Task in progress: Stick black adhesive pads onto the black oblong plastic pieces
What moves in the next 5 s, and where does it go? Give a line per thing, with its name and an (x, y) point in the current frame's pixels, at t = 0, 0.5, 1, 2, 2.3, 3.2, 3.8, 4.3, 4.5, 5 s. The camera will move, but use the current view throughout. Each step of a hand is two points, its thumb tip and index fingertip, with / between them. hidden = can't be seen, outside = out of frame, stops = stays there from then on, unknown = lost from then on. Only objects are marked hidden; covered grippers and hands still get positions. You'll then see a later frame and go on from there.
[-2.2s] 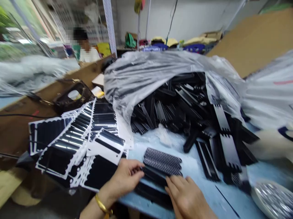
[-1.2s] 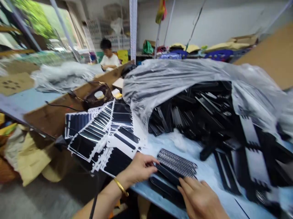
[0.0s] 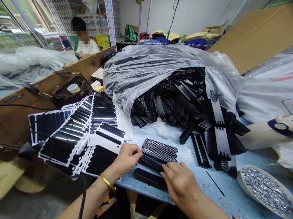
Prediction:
black oblong plastic piece: (154, 164) (154, 165) (155, 166) (162, 172) (159, 169) stops
black adhesive pad: (154, 162) (154, 163) (155, 165) (162, 170) (159, 168) stops
thin black pick tool: (215, 183) (215, 183) (215, 183) (221, 189) (214, 186) hidden hidden hidden hidden hidden
left hand: (142, 154)/(142, 159) (144, 154)/(142, 162) (144, 154)/(141, 161) (152, 162)/(154, 163) (175, 182)/(178, 184) (173, 181)/(171, 184) (172, 181)/(172, 185) (171, 181)/(172, 185) (170, 182)/(170, 186) (169, 181)/(169, 186)
right hand: (164, 169)/(160, 168) (166, 168)/(159, 166) (166, 172)/(159, 166) (217, 184)/(215, 184) (219, 188)/(216, 196) (190, 185)/(183, 189) (185, 180)/(182, 191) (179, 179)/(185, 191) (178, 179)/(182, 188) (178, 179)/(184, 188)

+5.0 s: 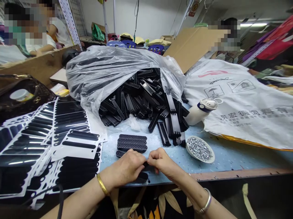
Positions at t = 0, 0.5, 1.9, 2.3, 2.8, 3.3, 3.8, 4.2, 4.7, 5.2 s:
thin black pick tool: hidden (168, 158) (173, 170) stops
left hand: (141, 165)/(141, 169) (142, 166)/(142, 168) (142, 165)/(142, 168) (119, 151)/(120, 152) (122, 155)/(123, 155) stops
right hand: (147, 161)/(152, 166) (166, 155)/(164, 157) (142, 159)/(148, 166) (143, 158)/(149, 167) (143, 157)/(147, 167) (145, 155)/(151, 164) (145, 154)/(151, 164) (145, 154)/(151, 163) stops

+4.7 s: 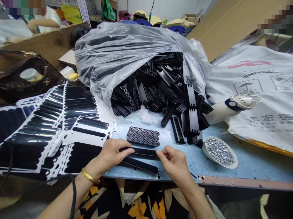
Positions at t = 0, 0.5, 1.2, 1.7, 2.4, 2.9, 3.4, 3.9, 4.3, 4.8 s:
black adhesive pad: (143, 152) (143, 152) (142, 154) (139, 154) (138, 157) (145, 155) (143, 151) stops
small white backing sheet with pads: (87, 131) (87, 131) (87, 131) (87, 131) (87, 131) (87, 131) (87, 131) (96, 132) (98, 140) (94, 170)
black adhesive pad: (93, 123) (93, 123) (93, 123) (93, 123) (93, 123) (93, 123) (93, 123) (93, 123) (96, 131) (95, 162)
left hand: (132, 149)/(132, 150) (132, 149)/(132, 149) (132, 148)/(132, 148) (133, 148)/(133, 149) (132, 151)/(132, 149) (130, 156)/(134, 148) (101, 155)/(106, 150) (92, 148)/(88, 128) (90, 150)/(92, 138) (84, 147)/(86, 149)
right hand: (158, 150)/(163, 160) (156, 149)/(161, 159) (157, 148)/(160, 161) (148, 146)/(159, 159) (169, 159)/(165, 156) (197, 163)/(199, 171) unknown

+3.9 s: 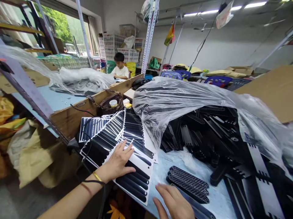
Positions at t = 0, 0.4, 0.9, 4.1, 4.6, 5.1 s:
small white backing sheet with pads: (139, 157) (138, 166) (144, 196) (146, 160) stops
black adhesive pad: (143, 150) (141, 156) (152, 187) outside outside (204, 194)
left hand: (133, 171)/(135, 151) (132, 172)/(136, 162) (145, 168)/(143, 171) (177, 207)/(173, 202) (170, 204)/(174, 193) (170, 183)/(170, 182)
right hand: (157, 194)/(152, 186) (142, 164)/(142, 156) (147, 185)/(149, 194) outside outside (213, 203)/(209, 203)

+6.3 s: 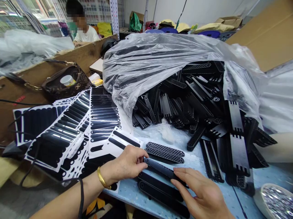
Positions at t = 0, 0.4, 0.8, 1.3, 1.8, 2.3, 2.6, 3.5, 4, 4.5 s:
left hand: (146, 165)/(150, 164) (146, 165)/(150, 165) (146, 165)/(150, 164) (146, 164)/(150, 164) (147, 165)/(149, 163) (148, 159)/(147, 162) (149, 158)/(147, 162) stops
right hand: (177, 176)/(170, 174) (177, 174)/(170, 173) (178, 174)/(170, 174) (177, 175)/(171, 177) (177, 175)/(173, 180) (177, 175)/(173, 181) (177, 176)/(172, 181) (177, 174)/(172, 175) stops

